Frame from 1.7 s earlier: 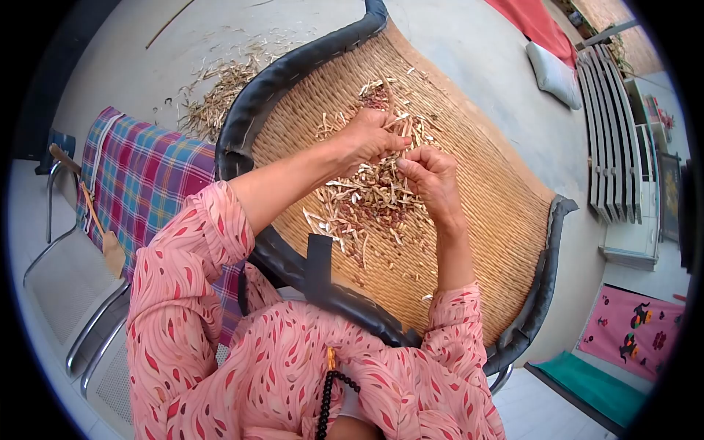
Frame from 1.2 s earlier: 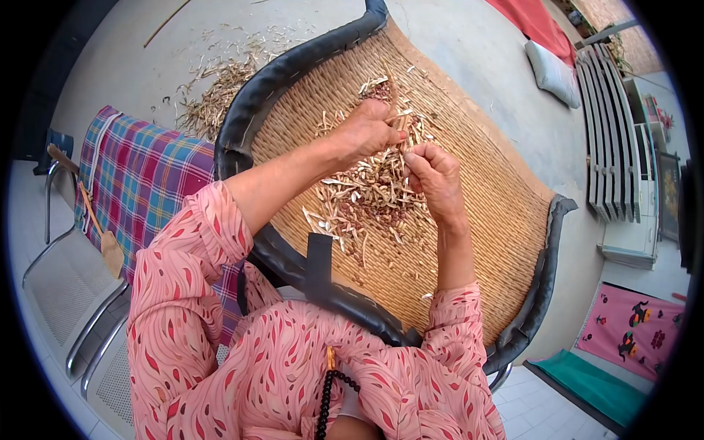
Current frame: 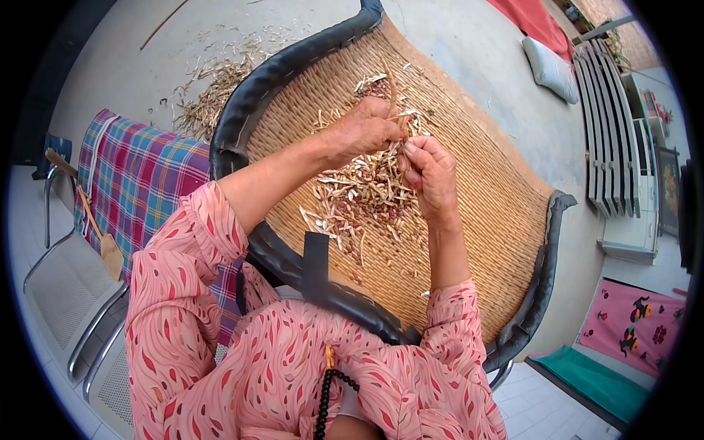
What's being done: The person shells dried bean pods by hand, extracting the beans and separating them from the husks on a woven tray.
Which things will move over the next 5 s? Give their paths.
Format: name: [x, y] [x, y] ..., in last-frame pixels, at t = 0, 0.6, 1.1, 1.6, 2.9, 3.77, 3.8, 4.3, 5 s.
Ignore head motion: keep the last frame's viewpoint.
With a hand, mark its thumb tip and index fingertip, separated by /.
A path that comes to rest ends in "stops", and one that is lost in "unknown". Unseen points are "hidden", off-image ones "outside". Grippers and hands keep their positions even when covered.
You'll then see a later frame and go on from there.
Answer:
bunch of dried husks with a long curved pod: [394, 110] [391, 109] [372, 112] [371, 124] [370, 126] [369, 127] [370, 128] [378, 139] [372, 119]
greenish dried bean pod: hidden hidden hidden hidden hidden [409, 150] [409, 150] [411, 131] [403, 136]
left hand: [404, 134]/[400, 140] [413, 113]/[403, 125] [379, 85]/[384, 91] [395, 117]/[392, 128] [387, 105]/[386, 109] [390, 109]/[388, 113] [390, 110]/[388, 114] [403, 120]/[400, 128] [403, 120]/[399, 114]
right hand: [410, 144]/[405, 148] [408, 139]/[405, 134] [406, 165]/[417, 176] [415, 153]/[416, 155] [408, 160]/[415, 160] [406, 153]/[410, 158] [407, 152]/[410, 158] [417, 133]/[414, 137] [420, 136]/[413, 138]

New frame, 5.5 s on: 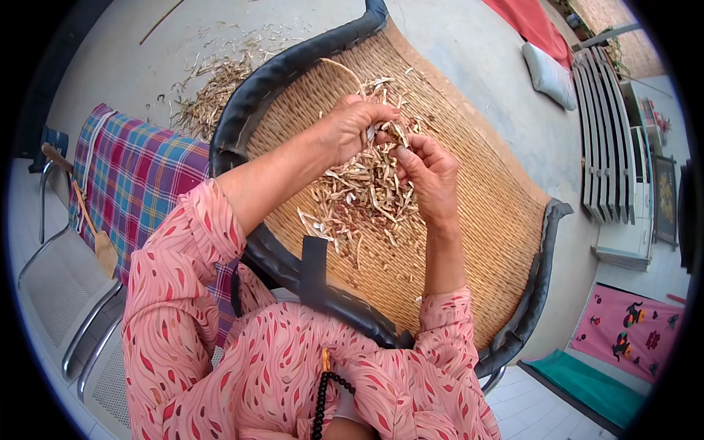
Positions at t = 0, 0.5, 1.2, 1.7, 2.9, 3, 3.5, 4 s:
bunch of dried husks with a long curved pod: [367, 123] [367, 123] [368, 118] [233, 24] hidden hidden hidden hidden
greenish dried bean pod: [399, 134] [400, 133] [407, 139] [395, 140] [412, 138] [413, 138] [413, 143] [413, 146]
left hand: [396, 112]/[395, 111] [393, 106]/[393, 104] [390, 99]/[389, 97] [216, 4]/[226, 12] [401, 137]/[407, 131] [403, 136]/[409, 130] [409, 139]/[415, 130] [408, 143]/[415, 139]
right hand: [403, 145]/[399, 143] [407, 148]/[404, 149] [403, 147]/[401, 145] [399, 146]/[391, 144] [418, 139]/[406, 143] [421, 139]/[407, 145] [423, 140]/[412, 147] [414, 149]/[411, 155]

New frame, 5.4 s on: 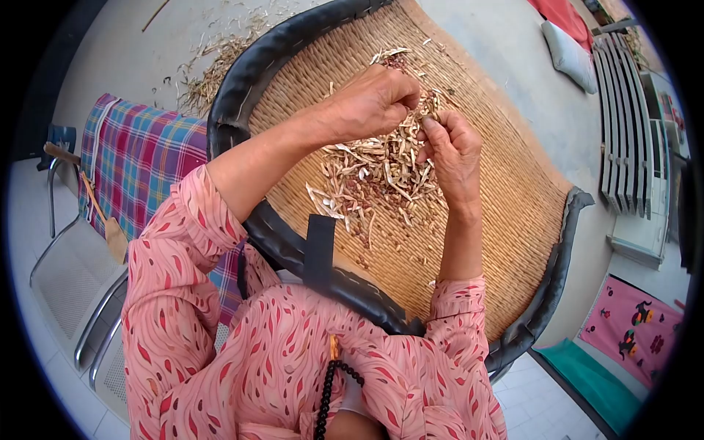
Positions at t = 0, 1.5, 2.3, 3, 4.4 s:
left hand: [408, 106]/[406, 101] [388, 57]/[396, 63] [377, 42]/[390, 59] [386, 43]/[391, 57] [394, 51]/[394, 60]
right hand: [428, 119]/[424, 124] [389, 171]/[396, 181] [397, 123]/[399, 126] [379, 145]/[375, 145] [350, 161]/[347, 165]

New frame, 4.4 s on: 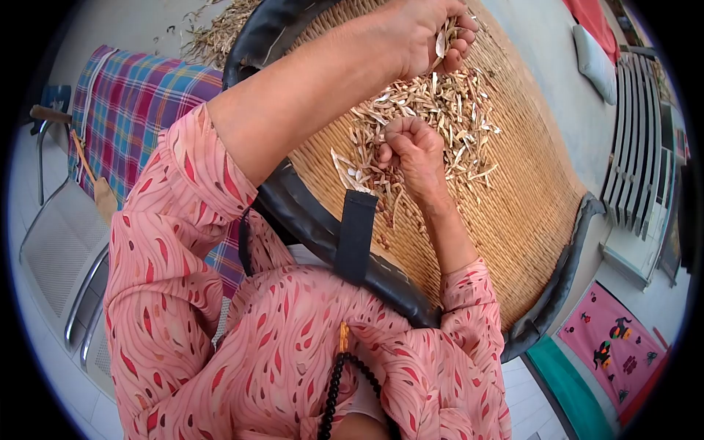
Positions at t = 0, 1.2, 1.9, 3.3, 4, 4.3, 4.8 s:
handful of dried bean husks: [445, 40] [440, 45] [441, 51] outside hidden hidden hidden
small dried bean pod: hidden hidden hidden hidden [476, 141] [489, 135] [491, 117]
left hand: [464, 21]/[466, 32] [465, 19]/[467, 36] [467, 26]/[467, 44] outside outside [455, 12]/[453, 16] [488, 113]/[486, 109]
right hand: [390, 131]/[387, 135] [470, 184]/[478, 176] [467, 183]/[465, 169] [521, 144]/[525, 146] [477, 151]/[484, 149] [483, 140]/[483, 146] [493, 121]/[491, 113]

